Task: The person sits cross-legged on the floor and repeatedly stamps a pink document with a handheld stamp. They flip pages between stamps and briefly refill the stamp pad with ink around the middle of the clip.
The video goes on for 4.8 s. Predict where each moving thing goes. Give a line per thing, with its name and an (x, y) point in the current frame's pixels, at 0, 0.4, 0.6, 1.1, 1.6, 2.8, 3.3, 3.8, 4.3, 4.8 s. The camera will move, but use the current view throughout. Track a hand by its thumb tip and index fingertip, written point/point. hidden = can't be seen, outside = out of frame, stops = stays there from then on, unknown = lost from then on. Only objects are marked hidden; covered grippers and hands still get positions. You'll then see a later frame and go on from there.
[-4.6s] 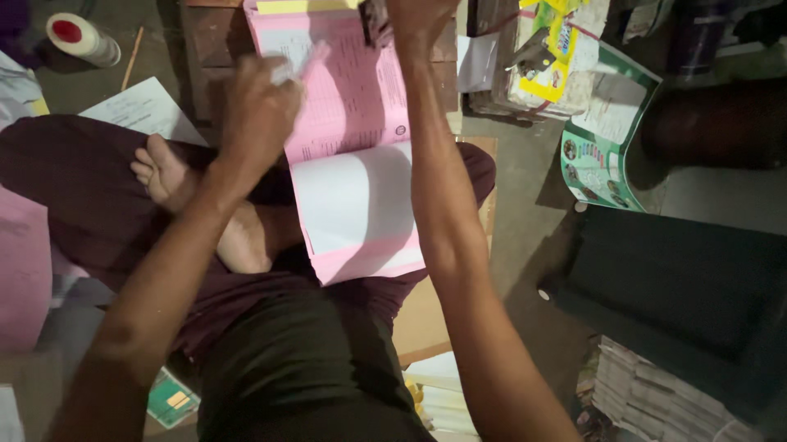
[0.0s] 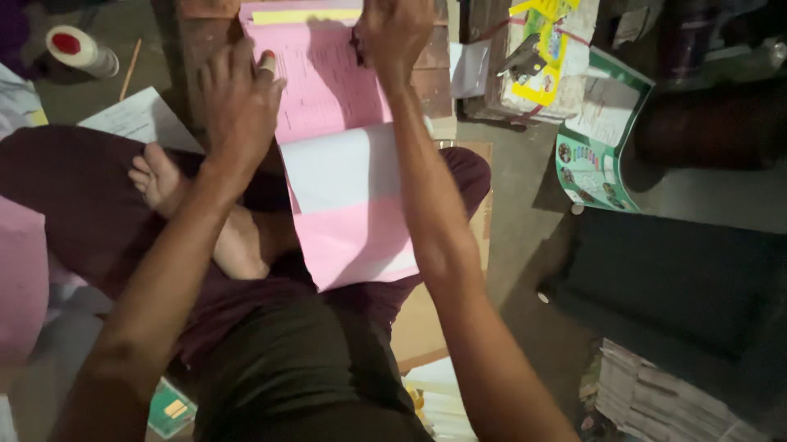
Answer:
metal numbering stamp with brown knob: (369, 39) (375, 21) (381, 19) (367, 31) (377, 79) (350, 91) (322, 97) (335, 109) (385, 133) (385, 133)
small red ink pad: hidden hidden hidden hidden hidden hidden hidden hidden (464, 182) (423, 168)
white ink bottle with red cap: (81, 52) (81, 52) (81, 52) (81, 52) (81, 52) (81, 52) (81, 52) (81, 52) (81, 52) (97, 14)
booklet of pink and white forms: (342, 138) (344, 144) (348, 147) (338, 147) (333, 150) (370, 155) stops
left hand: (280, 82)/(268, 71) (283, 98)/(282, 77) (330, 158)/(335, 152) (348, 147)/(352, 132) (283, 24)/(277, 9) (358, 41)/(359, 38) (325, 42)/(327, 24) (357, 66)/(361, 51) (252, 43)/(187, 37) (139, 16)/outside
right hand: outside/(396, 9) outside/(417, 1) outside/(425, 5) outside (386, 38)/(385, 36) (374, 67)/(372, 50) (343, 95)/(341, 92) (357, 114)/(358, 119) (484, 193)/(460, 188) (442, 177)/(429, 179)

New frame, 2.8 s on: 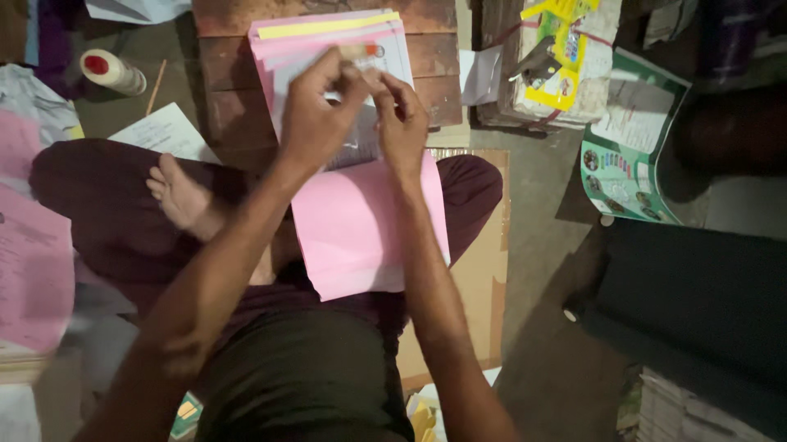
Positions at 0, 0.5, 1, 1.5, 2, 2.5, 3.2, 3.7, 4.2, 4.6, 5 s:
metal numbering stamp with brown knob: (357, 113) (329, 117) (342, 126) stops
small red ink pad: hidden hidden hidden (472, 201) (425, 187) (395, 151) (391, 146) (389, 147) (387, 150) stops
white ink bottle with red cap: (112, 72) (112, 72) (112, 72) (112, 72) (137, 53) (341, 119) (357, 141) stops
left hand: (354, 67)/(357, 64) (323, 70)/(326, 53) (356, 90)/(361, 76) (268, 71)/(212, 68) (169, 53)/(108, 37) (327, 129)/(357, 93) (355, 139)/(385, 112) (358, 137)/(384, 112) (348, 145)/(366, 124) (359, 141)/(375, 116) (360, 145)/(390, 115)
right hand: (379, 89)/(377, 72) (349, 117)/(349, 114) (367, 134)/(369, 139) (492, 213)/(468, 207) (443, 197)/(432, 198) (421, 162)/(410, 172) (419, 157)/(406, 161) (416, 156)/(402, 162) (413, 157)/(399, 165) stops

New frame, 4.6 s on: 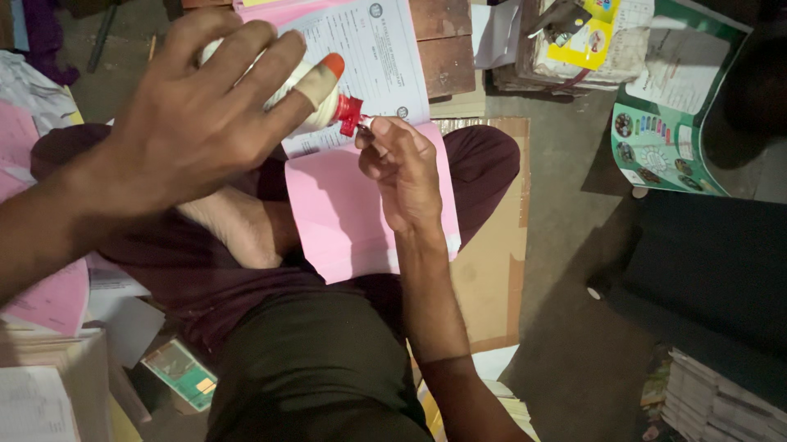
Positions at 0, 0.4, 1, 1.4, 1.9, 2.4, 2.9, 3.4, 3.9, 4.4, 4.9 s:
metal numbering stamp with brown knob: (302, 89) (302, 89) (302, 89) (302, 89) (302, 89) (302, 89) (322, 86) (303, 96) (300, 96) (301, 89) outside
small red ink pad: (350, 117) (350, 119) (347, 123) (348, 145) (384, 139) (396, 136) (369, 82) (339, 89) hidden hidden hidden
white ink bottle with red cap: (285, 88) (278, 93) (249, 103) outside outside outside (21, 7) stops
booklet of pink and white forms: (352, 145) (352, 145) (352, 145) (352, 145) (352, 145) (352, 145) (352, 145) (352, 145) (352, 145) (352, 145) (350, 128)
left hand: (300, 101)/(315, 68) (302, 105)/(331, 65) (284, 112)/(310, 75) (208, 35)/outside (51, 10)/outside (38, 4)/outside (341, 53)/(342, 28) (298, 47)/(297, 27) (298, 52)/(299, 31) (277, 38)/(285, 29) (320, 137)/(319, 139)
right hand: (380, 122)/(370, 135) (383, 124)/(369, 135) (384, 128)/(370, 145) (371, 154)/(367, 147) (406, 149)/(396, 146) (418, 145)/(407, 140) (384, 84)/(382, 82) (353, 84)/(357, 94) (337, 93)/(349, 101) (305, 96)/(307, 65) outside

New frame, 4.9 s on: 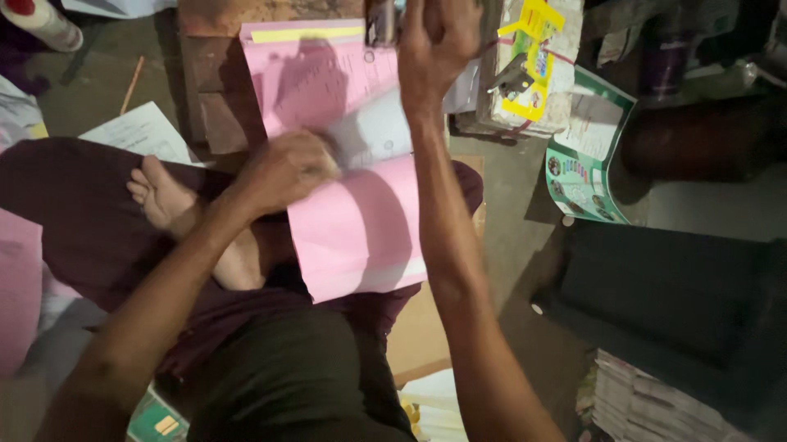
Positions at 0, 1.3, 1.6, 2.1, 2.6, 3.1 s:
metal numbering stamp with brown knob: (387, 20) (392, 84) (363, 56) (389, 73) (366, 61) (371, 40)
left hand: (324, 171)/(321, 173) (292, 110)/(290, 89) (347, 180)/(353, 172) (294, 126)/(296, 114) (335, 176)/(336, 157) (328, 160)/(321, 158)
right hand: (410, 4)/(415, 15) (408, 31)/(410, 33) (373, 12)/(376, 5) (393, 24)/(399, 16) (373, 9)/(382, 16) outside/(401, 6)

